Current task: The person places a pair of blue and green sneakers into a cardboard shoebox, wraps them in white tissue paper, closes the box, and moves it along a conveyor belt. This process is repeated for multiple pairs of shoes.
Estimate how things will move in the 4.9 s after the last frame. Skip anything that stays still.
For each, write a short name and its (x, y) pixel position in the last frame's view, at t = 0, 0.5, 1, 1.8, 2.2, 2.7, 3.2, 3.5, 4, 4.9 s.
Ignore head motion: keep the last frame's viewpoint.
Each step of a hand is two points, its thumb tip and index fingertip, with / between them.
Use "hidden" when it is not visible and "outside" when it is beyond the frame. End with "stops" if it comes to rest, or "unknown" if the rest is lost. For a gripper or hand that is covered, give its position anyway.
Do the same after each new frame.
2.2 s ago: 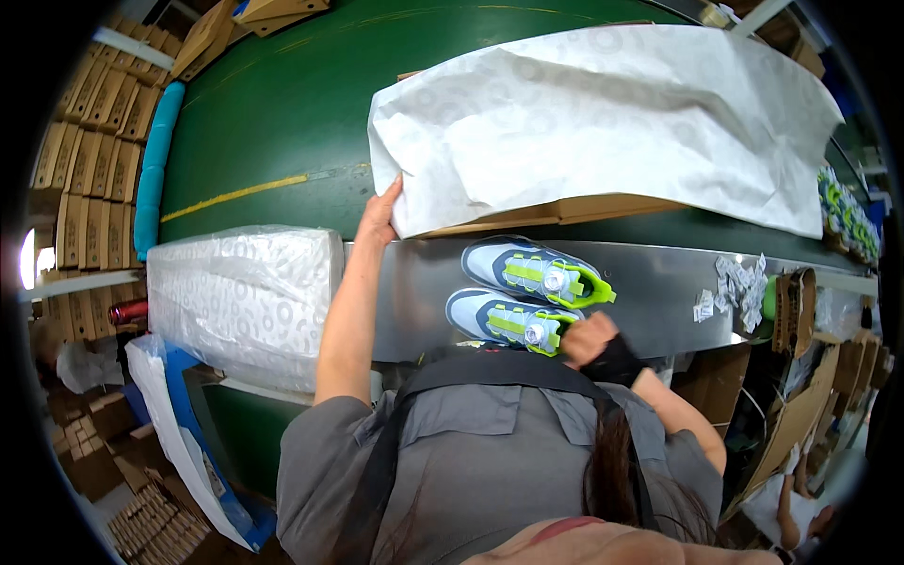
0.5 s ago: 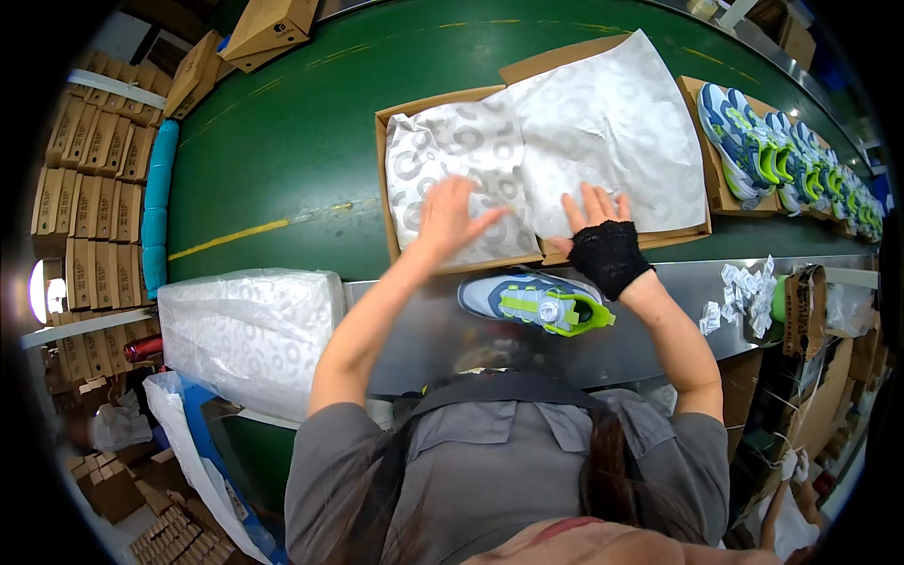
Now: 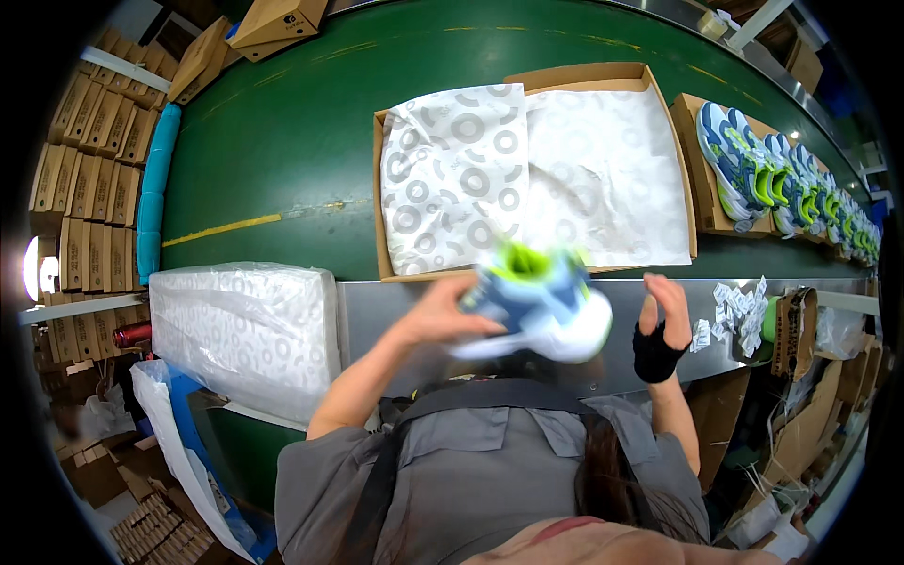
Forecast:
cardboard shoebox: (530, 177) (550, 162) (462, 183) (213, 390) hidden hidden hidden hidden hidden hidden
blue and green sneaker: (534, 304) (506, 178) hidden hidden hidden hidden hidden hidden hidden hidden
cardboard shoebox: (710, 172) (710, 172) (710, 172) (710, 172) (710, 172) (710, 172) (723, 177) (628, 196) (589, 195) (580, 191)
blue and green sneaker: (730, 162) (730, 162) (730, 162) (711, 157) (654, 209) (527, 359) stops
blue and green sneaker: (756, 158) (756, 158) (756, 158) (749, 155) (709, 195) (542, 317) (532, 313) stops
left hand: (496, 321)/(497, 280) (491, 190)/(491, 194) (404, 192)/(411, 199) (243, 402)/(254, 384) (280, 343)/(286, 322) (559, 285)/(539, 286) (609, 282)/(594, 224) (530, 267)/(514, 247) (451, 272)/(442, 249) (293, 276)/(291, 270)
right hand: (639, 296)/(643, 280) (562, 254)/(574, 243) (542, 253)/(516, 229) (721, 198)/(736, 171) (677, 258)/(698, 232) (616, 246)/(615, 237) (692, 191)/(702, 165) (712, 248)/(710, 243) (688, 292)/(702, 287) (531, 238)/(541, 204)

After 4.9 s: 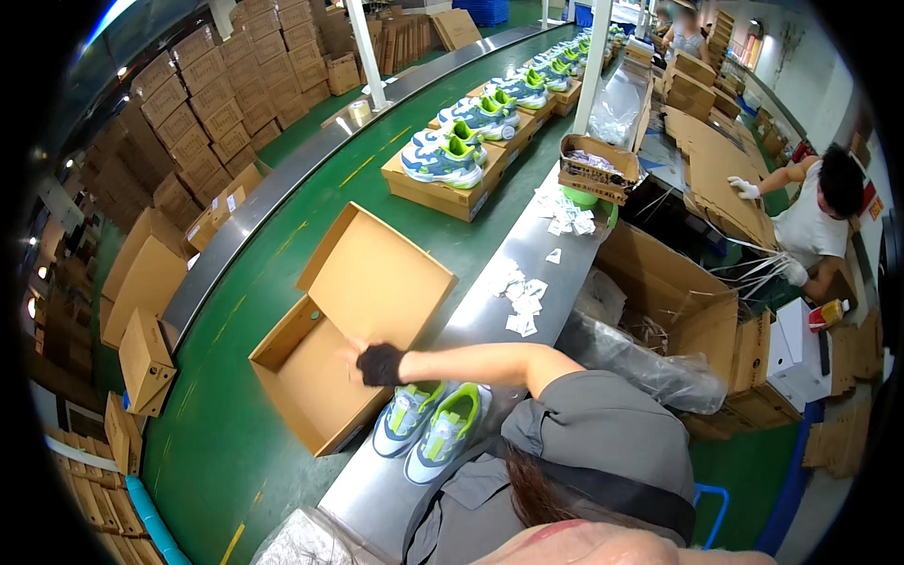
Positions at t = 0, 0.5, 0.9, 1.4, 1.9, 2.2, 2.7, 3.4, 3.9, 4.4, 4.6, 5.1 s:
cardboard shoebox: (350, 328) (344, 337) (318, 357) (318, 357) (318, 357) (318, 357) (318, 357) (318, 357) (318, 357) (308, 363) (291, 406) (336, 398)
blue and green sneaker: (449, 431) (449, 431) (449, 431) (449, 431) (449, 438) (348, 418) hidden hidden hidden hidden hidden hidden
blue and green sneaker: (410, 414) (410, 414) (410, 414) (410, 414) (410, 414) (410, 414) (410, 414) (395, 419) (291, 395) (317, 371) hidden hidden
white tissue paper sheet: hidden (296, 557) (254, 400) (343, 327) (340, 329) (320, 335) (306, 331) (317, 340) (315, 325) (315, 325) hidden hidden
left hand: (285, 526)/(284, 526) outside (254, 408)/(242, 393) (284, 453)/(260, 460) (307, 433)/(311, 429) (290, 460)/(291, 456) (300, 402)/(297, 388) (338, 409)/(321, 394) (289, 404)/(294, 402) (273, 433)/(284, 424) (275, 450)/(287, 444) (308, 437)/(323, 422)
right hand: (359, 379)/(343, 358) (370, 434)/(346, 419) (302, 364)/(300, 355) (475, 199)/(484, 205) (488, 420)/(480, 412) (384, 404)/(380, 389) (337, 409)/(327, 392) (423, 423)/(425, 413) (378, 425)/(368, 411) (385, 385)/(377, 370) (373, 405)/(342, 403) (414, 423)/(386, 402)

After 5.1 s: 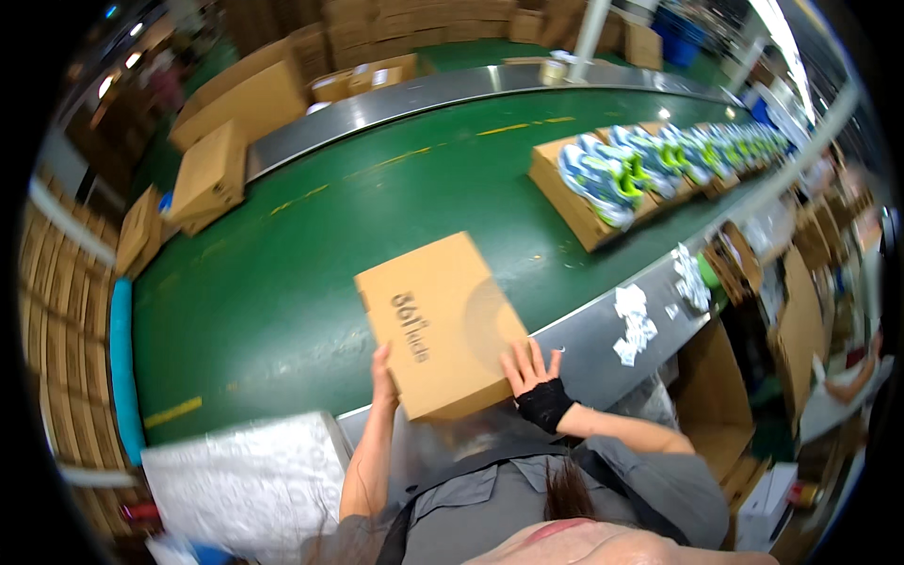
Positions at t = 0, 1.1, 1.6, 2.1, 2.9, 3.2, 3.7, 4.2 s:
cardboard shoebox: (445, 325) (298, 515) outside hidden hidden hidden hidden hidden
cardboard shoebox: (582, 198) (582, 198) (582, 198) (582, 198) (548, 227) (494, 257) (472, 254) (472, 254)
blue and green sneaker: (596, 184) (596, 184) (603, 204) (559, 393) (547, 396) stops
blue and green sneaker: (616, 165) (616, 165) (626, 202) (532, 349) (540, 352) stops
bunch of white desiccant packets: (691, 277) (691, 277) (691, 277) (691, 277) (691, 277) (691, 277) (687, 283) (660, 306)
left hand: (381, 344)/(401, 336) (325, 544)/(293, 553) (376, 513)/(371, 503) (536, 322)/(519, 331) (476, 302)/(457, 299) (400, 330)/(391, 339) (382, 364)/(372, 376) (412, 382)/(398, 394)
right hand: (507, 390)/(498, 358) (609, 244)/(612, 213) (624, 211)/(612, 193) (575, 352)/(564, 339) (619, 244)/(624, 225) (610, 303)/(606, 302) (660, 270)/(667, 260) (658, 290)/(666, 280)

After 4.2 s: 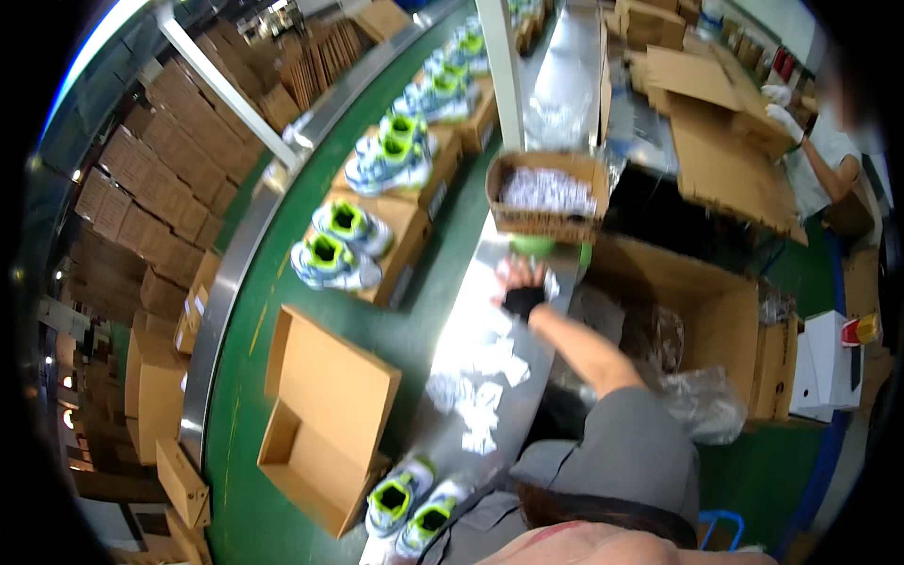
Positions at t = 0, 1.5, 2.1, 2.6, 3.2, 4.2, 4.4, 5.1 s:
cardboard shoebox: (325, 420) (343, 398) (337, 429) stops
blue and green sneaker: (434, 517) (434, 517) (434, 517) (434, 517) (421, 533) (334, 501) hidden hidden
blue and green sneaker: (398, 496) (398, 496) (398, 496) (398, 496) (398, 496) (398, 496) (391, 500) (306, 502)
bunch of white desiccant packets: (511, 318) (495, 353) stops
white tissue paper sheet: hidden outside (286, 501) (302, 420) (304, 447) (292, 460) (302, 440) (252, 490)
left hand: (363, 539)/(370, 545) outside (298, 518)/(267, 511) (300, 530)/(313, 522) (323, 522)/(327, 516) (310, 517)/(305, 504) (348, 487)/(318, 475) (321, 538)/(298, 525)
right hand: (500, 297)/(503, 274) (375, 525)/(353, 506) (285, 405)/(288, 373) (389, 336)/(422, 292) (451, 530)/(409, 519) (349, 462)/(338, 444) (378, 488)/(367, 476) (318, 551)/(300, 548)

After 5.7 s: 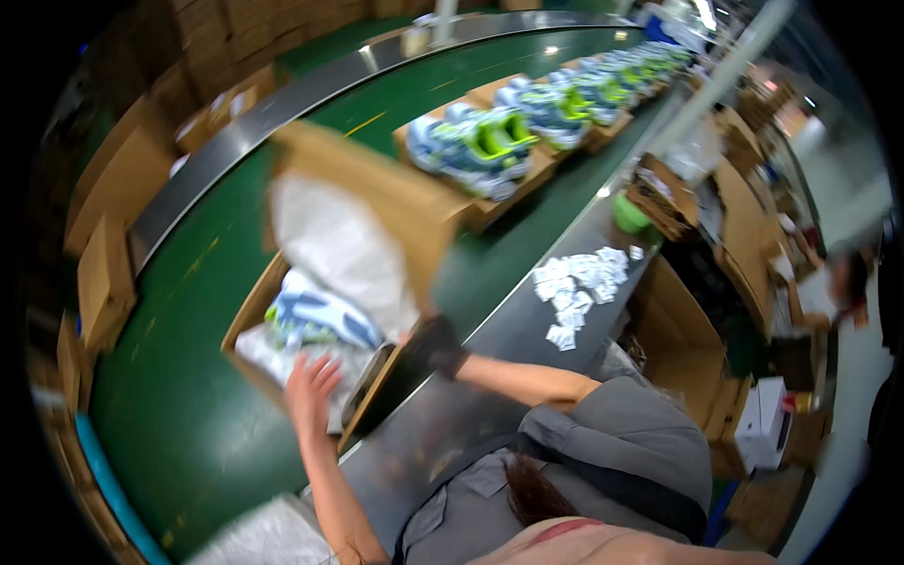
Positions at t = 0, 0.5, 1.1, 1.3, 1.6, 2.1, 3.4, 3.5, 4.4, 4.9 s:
cardboard shoebox: (346, 290) (301, 359) outside outside outside hidden hidden hidden hidden hidden
cardboard shoebox: (480, 177) (480, 177) (480, 177) (480, 177) (480, 177) (480, 177) (377, 306) (372, 307) (345, 334) (339, 341)
blue and green sneaker: (459, 158) (459, 158) (459, 158) (449, 167) (465, 202) (473, 460) (470, 448) stops
blue and green sneaker: (487, 136) (487, 136) (487, 136) (479, 138) (523, 193) (449, 418) (437, 415) stops
small white desiccant packet: hidden hidden hidden hidden hidden hidden (563, 289) (563, 289) (315, 490) (315, 490)
left hand: (294, 367)/(305, 360) (259, 409)/(275, 400) outside outside outside (406, 389)/(395, 392) (362, 438)/(338, 422) (359, 441)/(335, 426) (307, 560)/(298, 564) outside
right hand: (393, 339)/(399, 305) (376, 390)/(345, 380) (483, 206)/(479, 170) (467, 185)/(469, 155) (478, 194)/(484, 155) (501, 438)/(479, 427) (525, 293)/(532, 279) (529, 288)/(538, 272) (385, 379)/(359, 365) (384, 424)/(352, 413)

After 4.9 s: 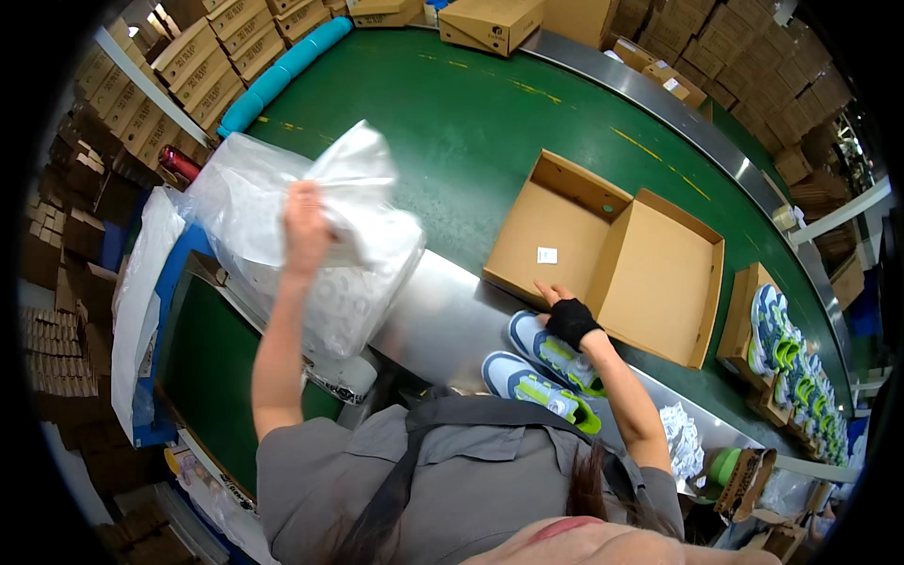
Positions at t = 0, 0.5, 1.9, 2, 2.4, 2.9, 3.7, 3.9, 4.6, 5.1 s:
cardboard shoebox: (607, 257) (616, 229) (616, 229) (616, 229) (616, 229) (616, 229) (616, 229) (621, 241) (566, 219) (586, 283)
blue and green sneaker: (540, 394) (540, 394) (607, 241) (603, 238) hidden hidden hidden hidden hidden hidden
blue and green sneaker: (557, 355) (557, 355) (557, 355) (557, 355) (557, 355) (563, 354) (564, 226) (580, 246) hidden hidden
white tissue paper sheet: (346, 212) (568, 271) (628, 251) (625, 243) (621, 241) (614, 250) (612, 240) (612, 240) hidden hidden
left hand: (317, 192)/(327, 199) (584, 279)/(595, 242) (482, 192)/(474, 189) (497, 185)/(490, 186) (563, 213)/(563, 219) (560, 283)/(571, 242) (573, 227)/(562, 229) (579, 250)/(573, 258) (513, 192)/(513, 208) (526, 281)/(519, 285)
right hand: (543, 315)/(543, 284) (716, 316)/(712, 314) (629, 285)/(623, 290) (613, 266)/(610, 273) (568, 292)/(574, 274) (588, 389)/(602, 382) (581, 359)/(591, 340) (618, 322)/(621, 319) (594, 311)/(590, 272) (525, 366)/(528, 336)

